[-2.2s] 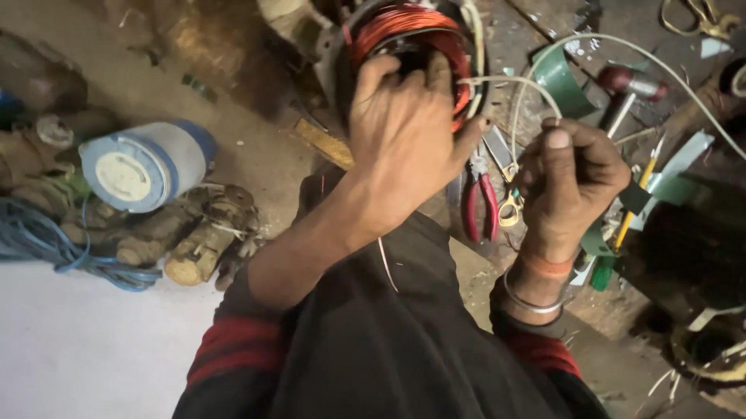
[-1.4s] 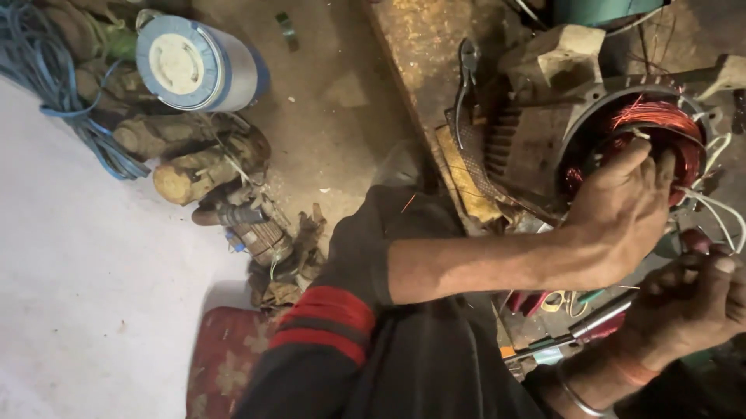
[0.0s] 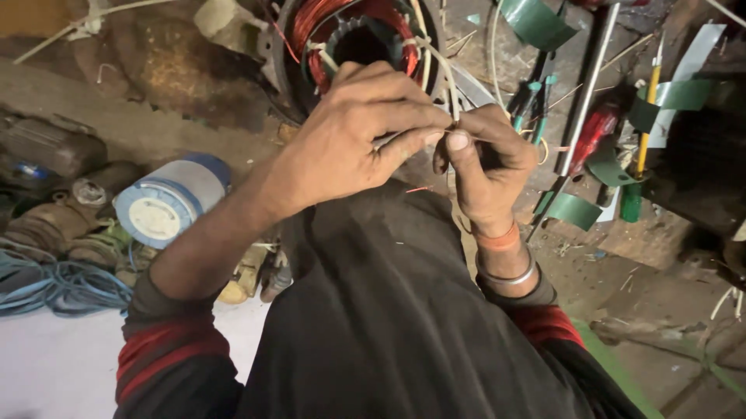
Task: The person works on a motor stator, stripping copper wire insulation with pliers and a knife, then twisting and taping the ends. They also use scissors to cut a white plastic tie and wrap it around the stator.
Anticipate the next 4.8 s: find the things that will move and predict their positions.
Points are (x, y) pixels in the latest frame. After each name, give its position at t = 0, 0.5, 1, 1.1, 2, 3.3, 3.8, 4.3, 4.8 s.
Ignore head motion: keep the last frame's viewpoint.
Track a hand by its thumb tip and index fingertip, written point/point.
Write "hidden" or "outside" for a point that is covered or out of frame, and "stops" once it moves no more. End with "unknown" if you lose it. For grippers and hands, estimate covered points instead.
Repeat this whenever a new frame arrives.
white-sleeved copper lead wire: (455, 111) (409, 121) (384, 123) (385, 121) (390, 115) (364, 121) stops
white-sleeved copper lead wire: (390, 137) (379, 120) (369, 128) (372, 126) (355, 119) (327, 114) (325, 116) (330, 117) (331, 118)
left hand: (432, 140)/(442, 122) (392, 128)/(406, 82) (368, 124)/(375, 66) (369, 123)/(373, 63) (380, 116)/(352, 62) (361, 114)/(330, 74) (361, 117)/(331, 82) (360, 122)/(327, 91) (356, 122)/(328, 98)
right hand: (455, 135)/(451, 122) (403, 141)/(408, 136) (378, 146)/(384, 144) (383, 147)/(386, 145) (418, 138)/(419, 140) (375, 133)/(383, 130) (375, 151)/(393, 145) (392, 157)/(399, 150) (384, 157)/(369, 160)

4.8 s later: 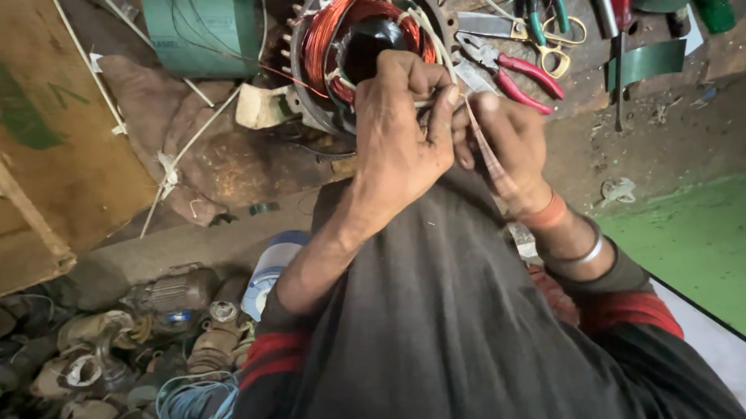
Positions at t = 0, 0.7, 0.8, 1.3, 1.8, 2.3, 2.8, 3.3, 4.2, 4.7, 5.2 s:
white-sleeved copper lead wire: (423, 105) (423, 104) (422, 104) (421, 103) (421, 103) (424, 104) (426, 109) (430, 105) (434, 115) stops
left hand: (452, 89)/(422, 83) (465, 83)/(429, 79) (463, 84)/(427, 80) (459, 89)/(427, 86) (459, 87)/(427, 88) (457, 88)/(429, 89) (460, 87)/(435, 89) (461, 94)/(437, 86) (464, 92)/(443, 92) stops
right hand: (484, 108)/(467, 123) (473, 118)/(488, 107) (481, 116)/(500, 102) (482, 111)/(486, 103) (486, 111)/(470, 122) (483, 110)/(458, 129) (475, 106)/(465, 126) (477, 107)/(476, 113) (483, 118)/(503, 95) (500, 108)/(497, 104) (500, 118)/(476, 139)

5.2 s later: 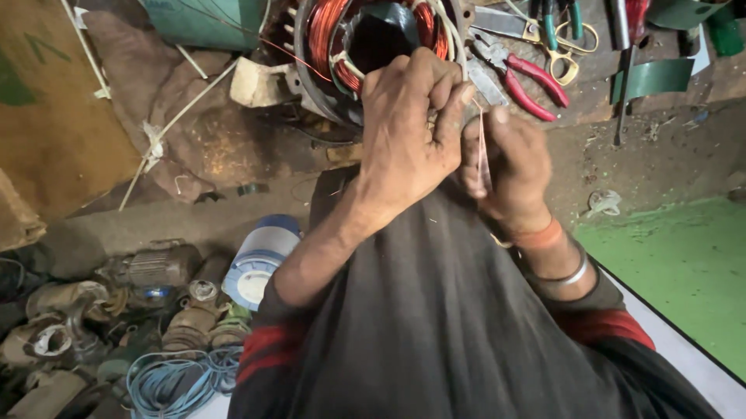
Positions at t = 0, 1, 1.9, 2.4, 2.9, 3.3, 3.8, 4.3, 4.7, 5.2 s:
green-handled scissors: (559, 19) (559, 19) (559, 19) (559, 19) (559, 19) (559, 19) (559, 19) (599, 45) (623, 61) (484, 148)
white-sleeved copper lead wire: (469, 88) (464, 86) (469, 88) (468, 88) (464, 85) (464, 85) (465, 87) (485, 81) stops
white-sleeved copper lead wire: (434, 113) hidden hidden hidden hidden hidden hidden (442, 88) stops
left hand: (469, 89)/(446, 87) (466, 92)/(455, 82) (464, 88)/(454, 88) (462, 94)/(454, 96) (455, 99)/(449, 103) (453, 99)/(454, 95) (455, 101)/(456, 103) (411, 109)/(385, 112) (493, 177)/(479, 169) (473, 171)/(482, 128)
right hand: (502, 120)/(474, 139) (471, 110)/(476, 116) (492, 115)/(498, 107) (482, 120)/(477, 119) (475, 114)/(475, 127) (491, 122)/(502, 110) (492, 119)/(473, 136) unknown

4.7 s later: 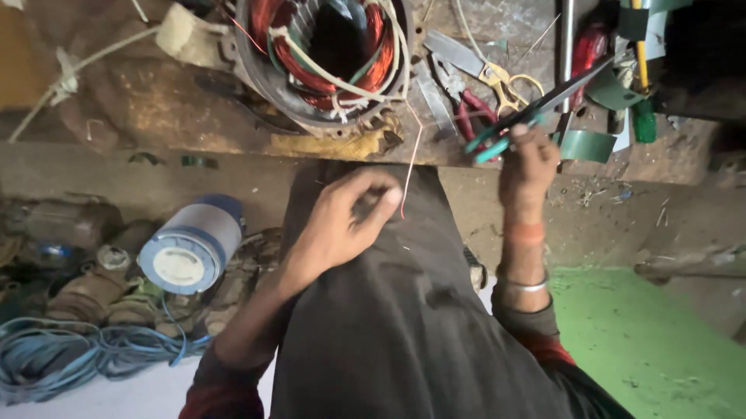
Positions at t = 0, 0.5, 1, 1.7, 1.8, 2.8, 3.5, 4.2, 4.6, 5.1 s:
red-handled pliers: (463, 100) (463, 100) (469, 100) (462, 165) (466, 164) (443, 177) (438, 193) (442, 179) stops
green-handled scissors: (530, 114) (392, 164) (351, 232) (351, 157) (351, 150) (357, 144) (358, 136) (356, 136) (349, 131) (350, 128)
left hand: (401, 196)/(392, 185) (393, 188)/(411, 149) (333, 254)/(331, 205) (330, 198)/(336, 133) (331, 190)/(337, 135) (328, 179)/(335, 129) (322, 174)/(331, 120) (318, 171)/(325, 135) stops
right hand: (520, 113)/(517, 131) (475, 152)/(485, 144) (470, 133)/(482, 122) (452, 201)/(446, 186) (452, 202)/(447, 186) (457, 229)/(450, 197) (457, 247)/(443, 230) (449, 210)/(459, 182) (443, 214)/(453, 187) (437, 222)/(450, 189)

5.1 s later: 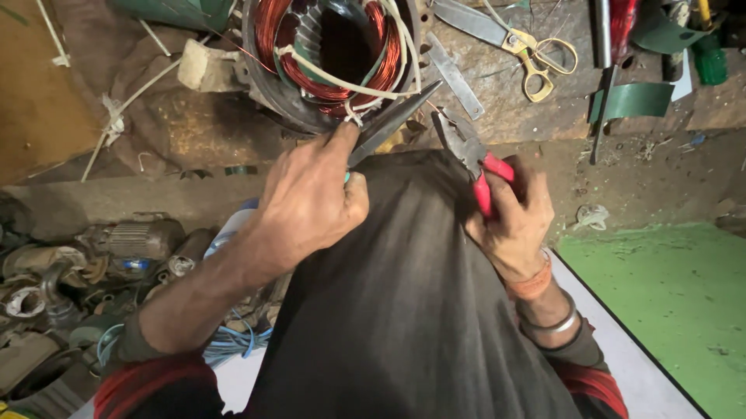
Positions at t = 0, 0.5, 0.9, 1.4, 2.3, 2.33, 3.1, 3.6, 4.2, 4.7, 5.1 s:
red-handled pliers: (476, 161) (477, 187) (479, 169) (471, 166) (507, 181) (504, 178) (475, 156) (476, 159) (464, 188) (489, 177) (477, 164)
white-sleeved copper lead wire: (418, 92) (424, 92) (412, 92) (420, 88) (415, 92) (413, 92) (416, 88) (416, 89) (418, 91) (403, 90) (405, 88)
white-sleeved copper lead wire: (377, 92) (382, 93) (369, 89) (378, 87) (373, 89) (372, 88) (374, 86) (374, 86) (376, 87) (361, 86) (363, 84)
right hand: (478, 207)/(487, 172) (497, 241)/(482, 204) (489, 198)/(494, 175) (473, 195)/(483, 170) (506, 207)/(511, 182) (508, 202)/(511, 180) (492, 188)/(491, 165) (488, 181)/(487, 164) (483, 254)/(456, 230) (508, 204)/(507, 188) (494, 189)/(492, 171)

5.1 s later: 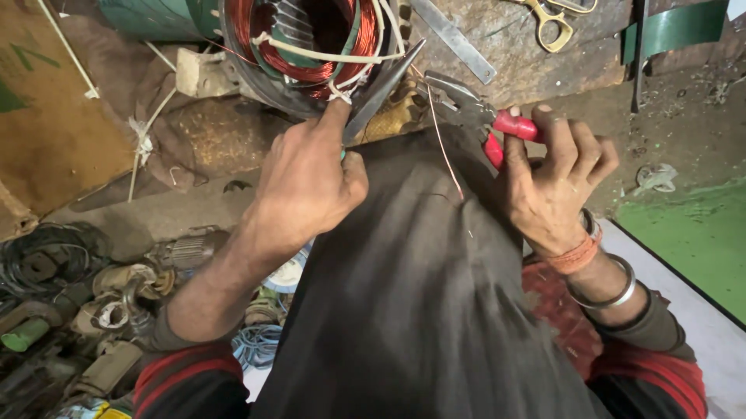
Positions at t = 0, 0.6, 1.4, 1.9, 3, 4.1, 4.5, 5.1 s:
red-handled pliers: (487, 121) (474, 136) (607, 133) (506, 40) (496, 31) stops
green-handled scissors: (366, 111) (365, 115) (339, 182) (405, 186) (574, 48) (519, 49) (511, 49) (523, 43)
white-sleeved copper lead wire: (403, 55) (406, 56) (397, 55) (397, 55) (455, 40) (463, 38) (461, 39) (456, 45)
white-sleeved copper lead wire: (358, 58) (360, 59) (353, 59) (353, 59) (404, 44) (414, 40) (413, 41) (409, 47)
left hand: (349, 155)/(343, 110) (349, 154)/(342, 101) (344, 203)/(346, 148) (406, 215)/(398, 178) (471, 86)/(491, 55) (486, 99)/(482, 70) (482, 100)/(480, 69) (474, 94)/(458, 76)
right hand: (517, 150)/(512, 129) (499, 203)/(483, 166) (583, 200)/(570, 172) (508, 99)/(514, 67) (630, 68)/(601, 17) (595, 25)/(552, 66) (580, 26)/(550, 58) (595, 31)/(546, 63)

